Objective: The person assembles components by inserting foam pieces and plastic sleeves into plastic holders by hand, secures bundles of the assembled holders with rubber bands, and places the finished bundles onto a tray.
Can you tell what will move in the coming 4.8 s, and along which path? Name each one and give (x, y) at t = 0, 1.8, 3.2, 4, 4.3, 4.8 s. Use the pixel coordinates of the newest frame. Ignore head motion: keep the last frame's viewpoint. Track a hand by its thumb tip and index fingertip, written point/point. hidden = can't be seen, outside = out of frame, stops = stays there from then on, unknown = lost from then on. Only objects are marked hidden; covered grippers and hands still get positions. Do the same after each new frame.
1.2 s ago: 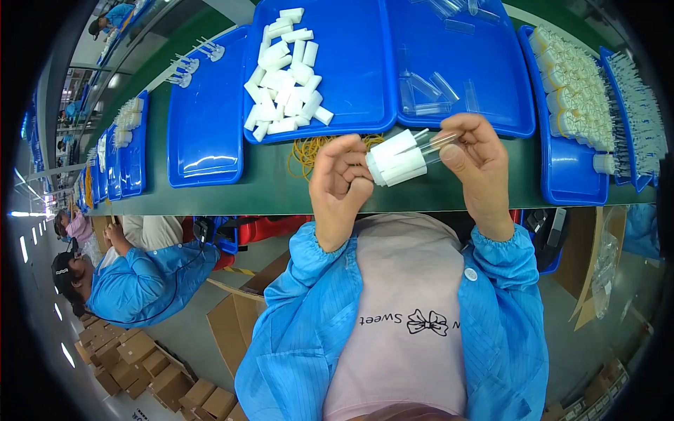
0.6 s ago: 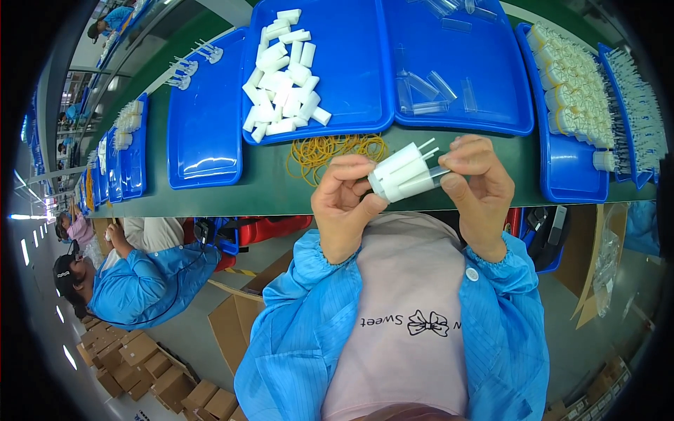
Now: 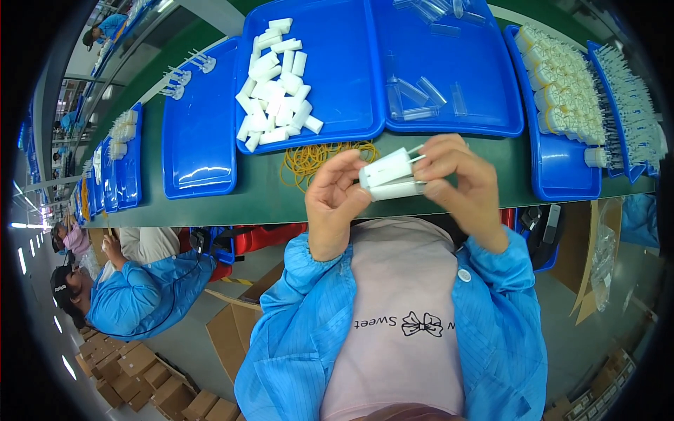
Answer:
white plastic holder with foam pieces: (389, 176) (396, 170) (404, 172) (396, 152) (394, 156) (405, 171)
clear plastic sleeve: (459, 100) (437, 145) (438, 151) (436, 142) (434, 149) (433, 166)
left hand: (367, 193)/(355, 155) (380, 203)/(376, 167) (389, 193)/(404, 167) (385, 177)/(369, 145) (379, 178)/(364, 143) (390, 197)/(373, 162)
right hand: (420, 187)/(422, 177) (431, 147)/(439, 115) (434, 154)/(447, 126) (452, 141)/(451, 123) (449, 141)/(447, 129) (439, 166)/(448, 159)

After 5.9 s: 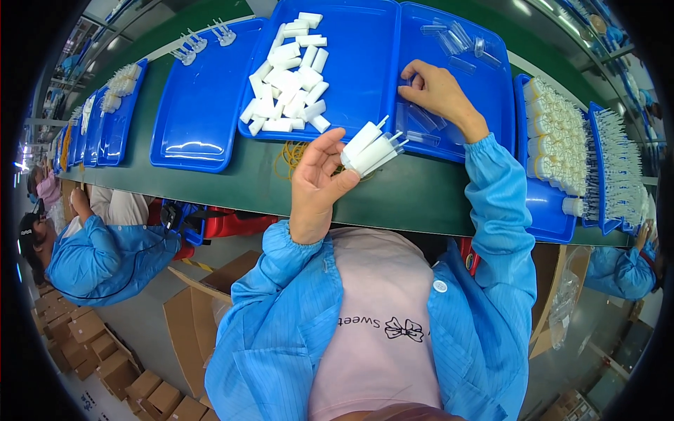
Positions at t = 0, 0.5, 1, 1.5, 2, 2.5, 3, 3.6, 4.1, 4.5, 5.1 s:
white plastic holder with foam pieces: (369, 149) (372, 156) (377, 164) (380, 171) (386, 171) (392, 169) (402, 184) (405, 180) (392, 156) (379, 143) (387, 154)
clear plastic sleeve: (404, 86) (424, 111) (408, 132) (405, 147) (423, 158) (431, 170) (425, 187) (413, 197) hidden hidden hidden
clear plastic sleeve: (433, 115) (433, 115) (433, 115) (433, 115) (433, 115) (433, 115) (433, 115) (433, 115) (433, 115) (434, 110) (450, 141)
left hand: (359, 174)/(341, 131) (366, 188)/(346, 142) (370, 199)/(360, 154) (372, 203)/(370, 165) (377, 203)/(349, 151) (377, 193)/(364, 155) (389, 211)/(377, 174) (392, 210)/(378, 171) (379, 183)/(365, 153) (369, 168)/(355, 142) (374, 186)/(366, 147)
right hand: (402, 91)/(407, 80) (441, 99)/(439, 76) (425, 125)/(422, 104) (417, 140)/(413, 122) (431, 160)/(436, 142) (437, 173)/(447, 159) (427, 193)/(434, 181) (430, 202)/(439, 192) (443, 149)/(438, 128) (446, 120)/(448, 104) (463, 143)/(460, 130)

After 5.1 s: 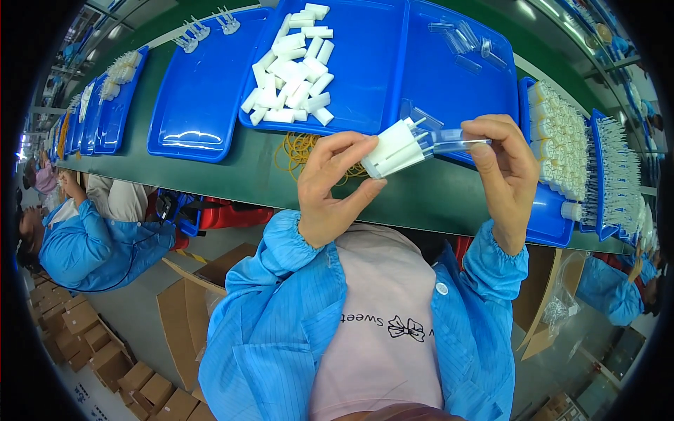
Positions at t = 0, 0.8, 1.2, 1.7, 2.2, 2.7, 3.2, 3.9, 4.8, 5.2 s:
white plastic holder with foam pieces: (393, 149) (394, 158) (399, 160) (406, 155) (419, 171) (418, 177) (407, 165) (382, 191) (342, 148) (303, 132)
clear plastic sleeve: (458, 140) (445, 151) (444, 155) (456, 166) (459, 163) (450, 167) (447, 151) (411, 202) hidden hidden
left hand: (378, 181)/(372, 141) (378, 189)/(379, 151) (380, 191)/(389, 152) (380, 187)/(399, 152) (393, 197)/(415, 165) (395, 203)/(417, 169) (387, 180)/(376, 140) (366, 218)/(351, 173) (321, 169)/(312, 127) (279, 153)/(278, 120)
right hand: (471, 143)/(468, 129) (459, 138)/(462, 140) (458, 140)/(459, 142) (468, 155)/(474, 155) (472, 146)/(477, 152) (461, 154)/(470, 160) (454, 154)/(458, 139) (425, 205)/(437, 194) (402, 167)/(402, 152) (417, 138)/(416, 131)

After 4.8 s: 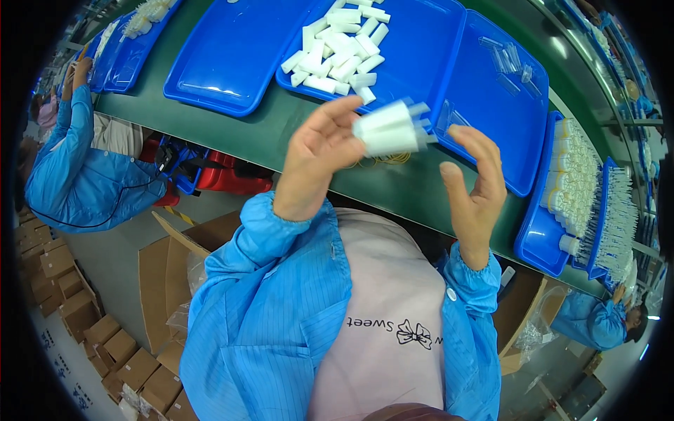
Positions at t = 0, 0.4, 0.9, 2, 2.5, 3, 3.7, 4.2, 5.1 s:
white plastic holder with foam pieces: (386, 129) (350, 103) (358, 110) (397, 149) (401, 150) (419, 160) (432, 166) (436, 172) (407, 176)
clear plastic sleeve: (444, 115) (444, 115) (453, 122) (481, 145) (466, 159) (480, 163) (487, 174) (473, 138) (421, 154)
left hand: (362, 145)/(359, 101) (323, 118)/(322, 86) (332, 127)/(331, 92) (377, 185)/(370, 141) (378, 182)/(376, 129) (386, 188)/(411, 149) (396, 188)/(429, 142) (435, 172)/(444, 150) (409, 159)/(429, 168)
right hand: (441, 163)/(445, 148) (454, 140)/(456, 133) (462, 117)/(471, 103) (494, 156)/(531, 108) (475, 170)/(508, 120) (479, 175)/(513, 126) (481, 187)/(506, 134) (434, 209)/(488, 130) (405, 199)/(426, 132)

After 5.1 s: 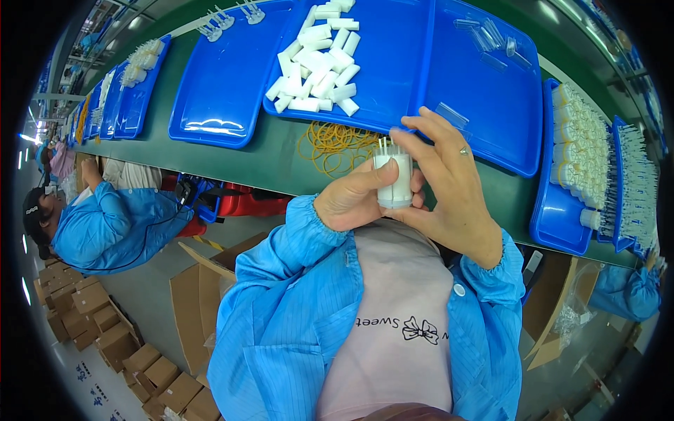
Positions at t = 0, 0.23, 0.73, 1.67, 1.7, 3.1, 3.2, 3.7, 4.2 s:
white plastic holder with foam pieces: (393, 179) (391, 178) (308, 146) (372, 163) (371, 163) (428, 194) (405, 194) (374, 186) (439, 205)
yellow rubber band: hidden hidden hidden (402, 149) (404, 145) (432, 208) (431, 206) (436, 185) hidden
left hand: (389, 162)/(418, 166) (386, 161)/(416, 164) (310, 141)/(337, 105) (399, 185)/(392, 148) (400, 184)/(393, 151) (439, 240)/(445, 208) (420, 248)/(424, 206) (379, 225)/(400, 182) (441, 198)/(432, 136)
right hand: (398, 201)/(398, 133) (394, 203)/(394, 148) (395, 174)/(397, 143) (422, 135)/(418, 141) (433, 127)/(426, 136) (426, 242)/(419, 239) (433, 241)/(433, 235) (485, 205)/(498, 146) (418, 217)/(423, 185)

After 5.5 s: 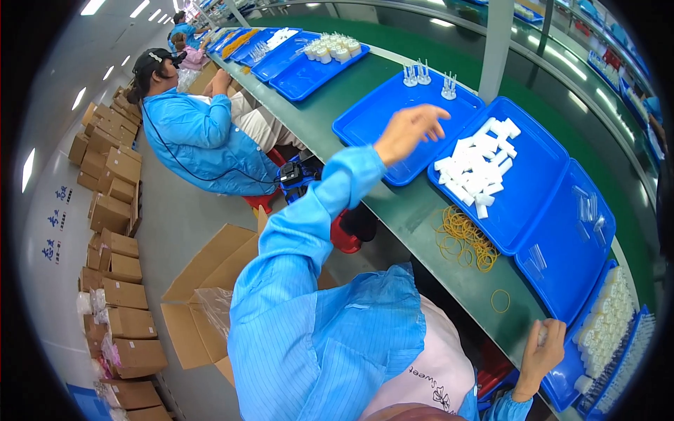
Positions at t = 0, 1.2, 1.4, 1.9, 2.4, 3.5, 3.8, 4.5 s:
white plastic holder with foam pieces: (543, 335) (573, 389) (582, 378) (591, 378) (595, 358) stops
yellow rubber band: hidden (572, 389) (581, 378) (589, 378) hidden hidden hidden hidden
bare white pronged holder: (449, 88) (429, 76) (432, 80) (458, 93) (456, 221) (450, 207) (433, 206) (405, 214)
left hand: (435, 111)/(446, 120) (434, 78)/(430, 69) (435, 84)/(429, 74) (453, 90)/(449, 84) (435, 217)/(430, 205) (426, 196)/(426, 188) (409, 199)/(411, 189) (389, 218)/(385, 212)
right hand: (537, 325)/(545, 325) (567, 391)/(582, 394) (579, 377)/(593, 380) (585, 372)/(599, 375) (590, 389)/(602, 375) (577, 393)/(590, 374) (573, 358)/(586, 341) (445, 180)/(446, 159)

